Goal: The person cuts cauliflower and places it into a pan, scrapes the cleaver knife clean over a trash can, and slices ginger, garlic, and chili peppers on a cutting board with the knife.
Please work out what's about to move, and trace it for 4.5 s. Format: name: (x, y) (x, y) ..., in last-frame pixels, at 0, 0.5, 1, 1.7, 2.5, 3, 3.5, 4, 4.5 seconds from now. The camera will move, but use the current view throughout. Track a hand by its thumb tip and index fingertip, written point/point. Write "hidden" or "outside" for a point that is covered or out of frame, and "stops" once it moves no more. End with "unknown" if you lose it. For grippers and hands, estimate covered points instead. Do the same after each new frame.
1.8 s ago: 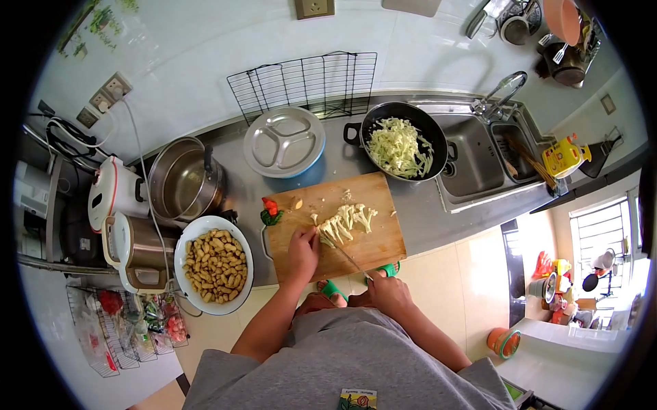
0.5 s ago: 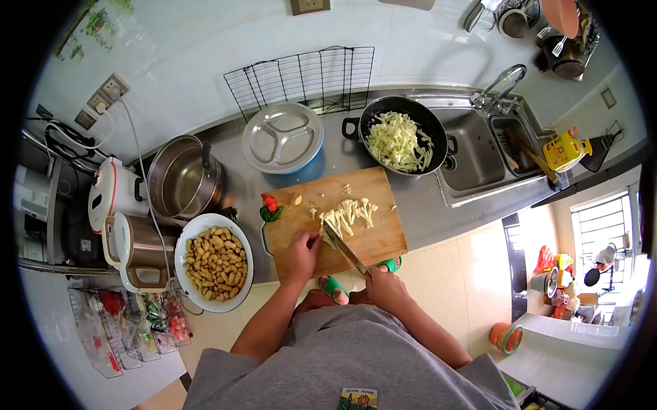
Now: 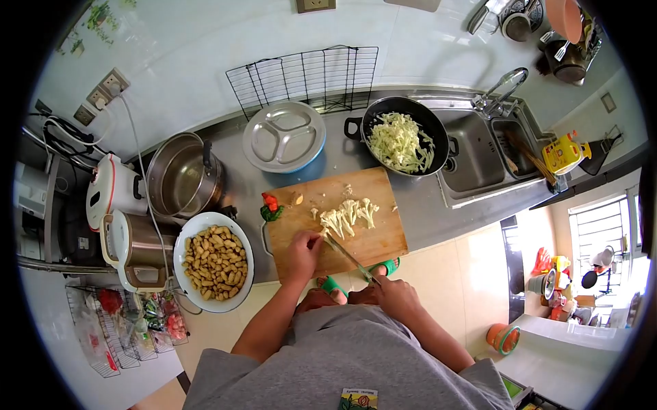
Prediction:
steel cleaver with wooden handle: (349, 257) (351, 256) (347, 261) (348, 249) (345, 263) (345, 263) (368, 250) (391, 219) (383, 227)
left hand: (320, 239)/(316, 236) (317, 243)/(313, 241) (314, 245)/(312, 242) (314, 249)/(313, 247) (317, 255)/(318, 250) (318, 256)/(318, 249) (317, 242)/(316, 237) (327, 243)/(307, 213) (351, 224)/(322, 201)
right hand: (377, 286)/(380, 284) (377, 284)/(380, 283) (374, 286)/(376, 284) (367, 277)/(372, 278) (374, 286)/(376, 282) (374, 286)/(376, 283) (392, 279)/(394, 276) (401, 255)/(406, 247) (389, 256)/(391, 261)

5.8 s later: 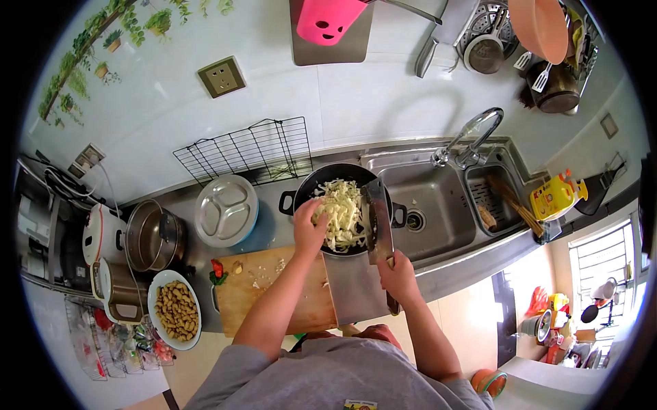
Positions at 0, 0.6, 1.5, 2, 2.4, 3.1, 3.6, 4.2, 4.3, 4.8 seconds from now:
steel cleaver with wooden handle: (379, 228) (379, 228) (420, 252) (413, 255) (351, 277) (262, 306) (319, 294) (261, 303) (254, 311) (311, 316)
small cauliflower scraps: (265, 275) (265, 275) (265, 275) (265, 275) (265, 275) (249, 289) (255, 300) (257, 308) (254, 314) (258, 302)
left hand: (325, 215)/(320, 201) (319, 234)/(313, 216) (361, 234)/(362, 216) (350, 229)/(345, 195) (282, 265)/(280, 250) (249, 320)/(229, 297) (259, 332)/(237, 300) (251, 329)/(231, 303) (253, 331)/(231, 303) (254, 310)/(235, 287)
right hand: (379, 261)/(385, 263) (381, 253)/(385, 260) (420, 286)/(423, 290) (413, 292)/(416, 296) (369, 314)/(374, 310) (289, 324)/(288, 319) (326, 328)/(333, 317) (284, 322)/(284, 316) (279, 332)/(278, 324) (314, 337)/(315, 344)

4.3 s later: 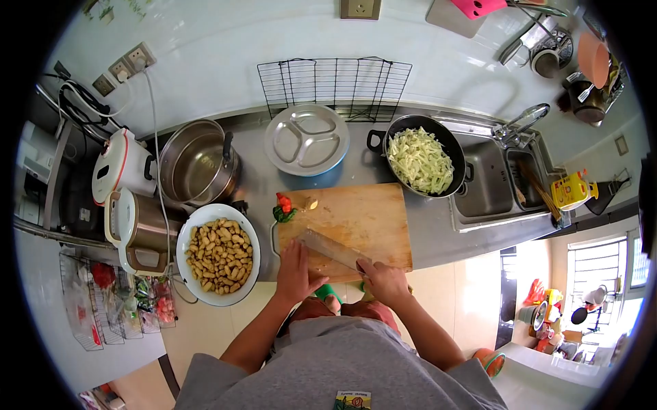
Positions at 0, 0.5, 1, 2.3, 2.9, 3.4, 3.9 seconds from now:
steel cleaver with wooden handle: (335, 251) (386, 260) (361, 256) (446, 339) (506, 385) (516, 391) (507, 382)
small cauliflower scraps: (333, 254) (331, 243) (315, 244) (441, 318) (512, 373) (518, 385) (505, 378)
left hand: (324, 277)/(304, 243) (327, 252)/(310, 224) (309, 241)/(301, 222) (452, 325)/(459, 298) (531, 357)/(528, 353) (528, 382)/(529, 380) (516, 379)/(515, 376)
right hand: (363, 273)/(363, 264) (389, 282)/(387, 290) (365, 279)/(364, 288) (438, 360)/(430, 365) (497, 392)/(491, 395) (512, 393)/(510, 394) (505, 382)/(504, 382)

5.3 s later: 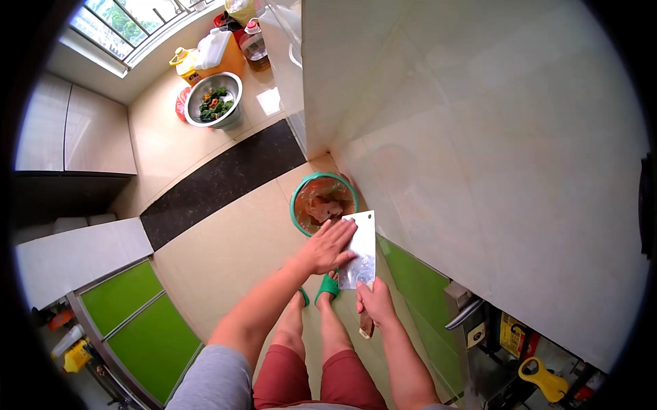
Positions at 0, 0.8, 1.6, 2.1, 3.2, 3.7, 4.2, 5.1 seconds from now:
steel cleaver with wooden handle: (359, 255) (366, 265) (300, 250) (299, 279) (262, 330) outside outside outside
left hand: (353, 253)/(353, 225) (313, 229)/(313, 221) (302, 266)/(304, 257) (301, 301)/(304, 286) (278, 346)/(277, 337) outside/(230, 407) outside unknown
right hand: (357, 283)/(360, 286) (362, 297)/(367, 303) (314, 287)/(323, 260) (303, 272)/(305, 238) (315, 314)/(324, 311) outside outside outside

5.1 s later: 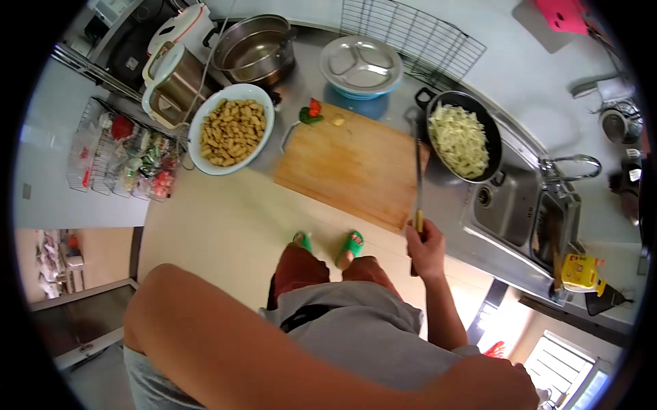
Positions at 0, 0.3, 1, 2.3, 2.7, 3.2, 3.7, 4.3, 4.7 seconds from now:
steel cleaver with wooden handle: (419, 187) (419, 169) (404, 174) (342, 168) (341, 155) (341, 166) (340, 152) (340, 161) (339, 145)
piece of ginger: (338, 121) (338, 121) (341, 115) (342, 161) (340, 160) (346, 161) stops
left hand: (423, 406)/(466, 372) outside/(433, 388) (337, 121)/(347, 112) (333, 165)/(343, 158) stops
right hand: (407, 227)/(407, 230) (399, 208)/(400, 215) (384, 206)/(383, 211) (341, 211)/(349, 210) (343, 195)/(349, 198) (345, 206)/(352, 203) (343, 190)/(347, 192) (344, 198)/(350, 199) (338, 184)/(345, 187)

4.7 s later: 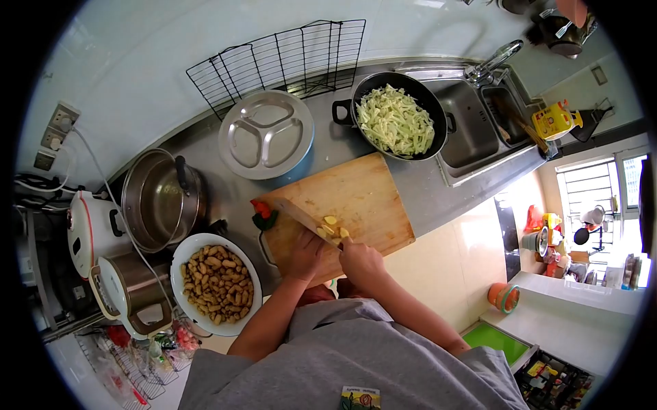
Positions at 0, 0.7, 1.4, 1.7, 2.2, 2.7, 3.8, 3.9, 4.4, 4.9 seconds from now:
steel cleaver with wooden handle: (312, 223) (323, 228) (361, 208) (380, 219) (386, 224) (388, 223) (363, 246) (361, 245) (355, 233) (352, 232)
piece of ginger: (331, 227) (334, 221) (341, 221) (344, 221) stops
left hand: (322, 241)/(324, 230) (302, 237)/(304, 231) (328, 211)/(351, 219) (330, 231)/(332, 222) (334, 226)/(336, 221) (349, 220)/(350, 213) (341, 241)/(347, 232) stops
right hand: (343, 256)/(348, 251) (364, 254)/(364, 249) (372, 253)/(369, 256) (390, 256)/(391, 258) (395, 261)/(395, 260) (398, 259)/(398, 257) (387, 281)/(393, 270) (385, 282)/(392, 267) (379, 267)/(381, 258) (378, 264)/(379, 255)

